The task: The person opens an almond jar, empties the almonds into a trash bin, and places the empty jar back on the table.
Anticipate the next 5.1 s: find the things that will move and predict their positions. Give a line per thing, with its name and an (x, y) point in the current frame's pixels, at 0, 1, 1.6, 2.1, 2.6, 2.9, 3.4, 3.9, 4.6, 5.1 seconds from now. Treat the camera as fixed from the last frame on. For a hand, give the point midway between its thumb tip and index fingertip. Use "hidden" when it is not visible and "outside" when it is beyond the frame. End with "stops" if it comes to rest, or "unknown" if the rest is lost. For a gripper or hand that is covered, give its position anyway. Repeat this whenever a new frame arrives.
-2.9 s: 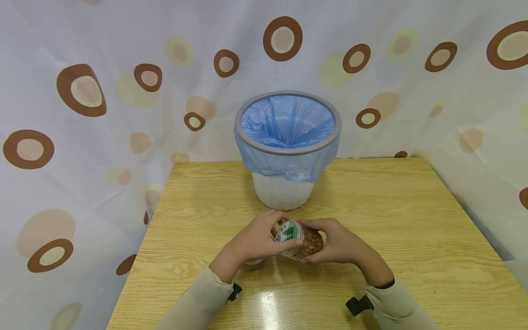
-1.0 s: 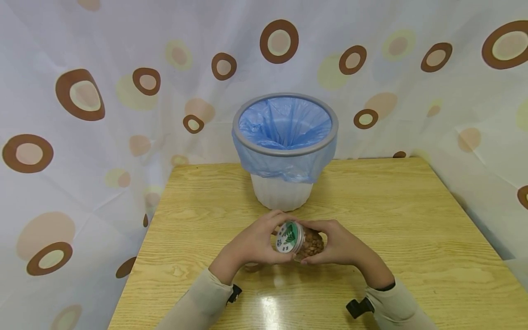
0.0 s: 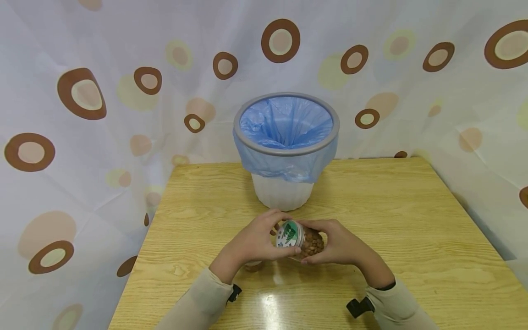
jar lid with green tree label: (290, 236) (289, 240) (289, 239) (288, 237) (287, 235) (288, 235) (287, 235) (286, 234) (283, 232) (278, 229)
left hand: (302, 232) (300, 237) (299, 236) (299, 234) (300, 233) (300, 233) (299, 233) (299, 232) (295, 231) (291, 229)

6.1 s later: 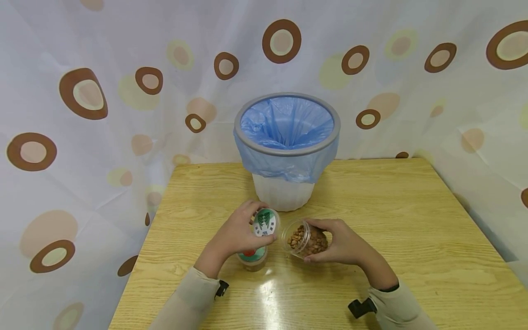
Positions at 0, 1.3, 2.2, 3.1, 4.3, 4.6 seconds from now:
jar lid with green tree label: (266, 224) (241, 217) (228, 222) (230, 230) stops
left hand: (279, 220) (254, 214) (241, 217) (244, 210) (247, 166) (252, 152)

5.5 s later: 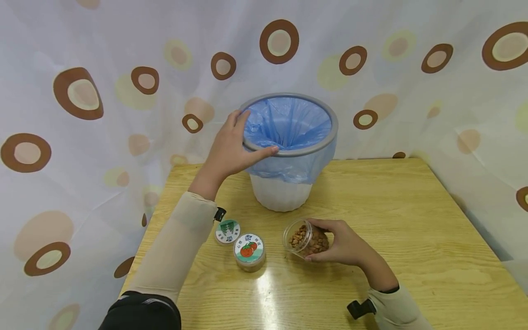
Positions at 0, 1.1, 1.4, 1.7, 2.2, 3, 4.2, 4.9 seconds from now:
clear plastic almond jar: (306, 239) (310, 235) (315, 228) (319, 221) (330, 203) (351, 162) (341, 108) (329, 102)
right hand: (309, 236) (313, 231) (319, 224) (323, 218) (335, 201) (355, 160) (342, 113) (327, 106)

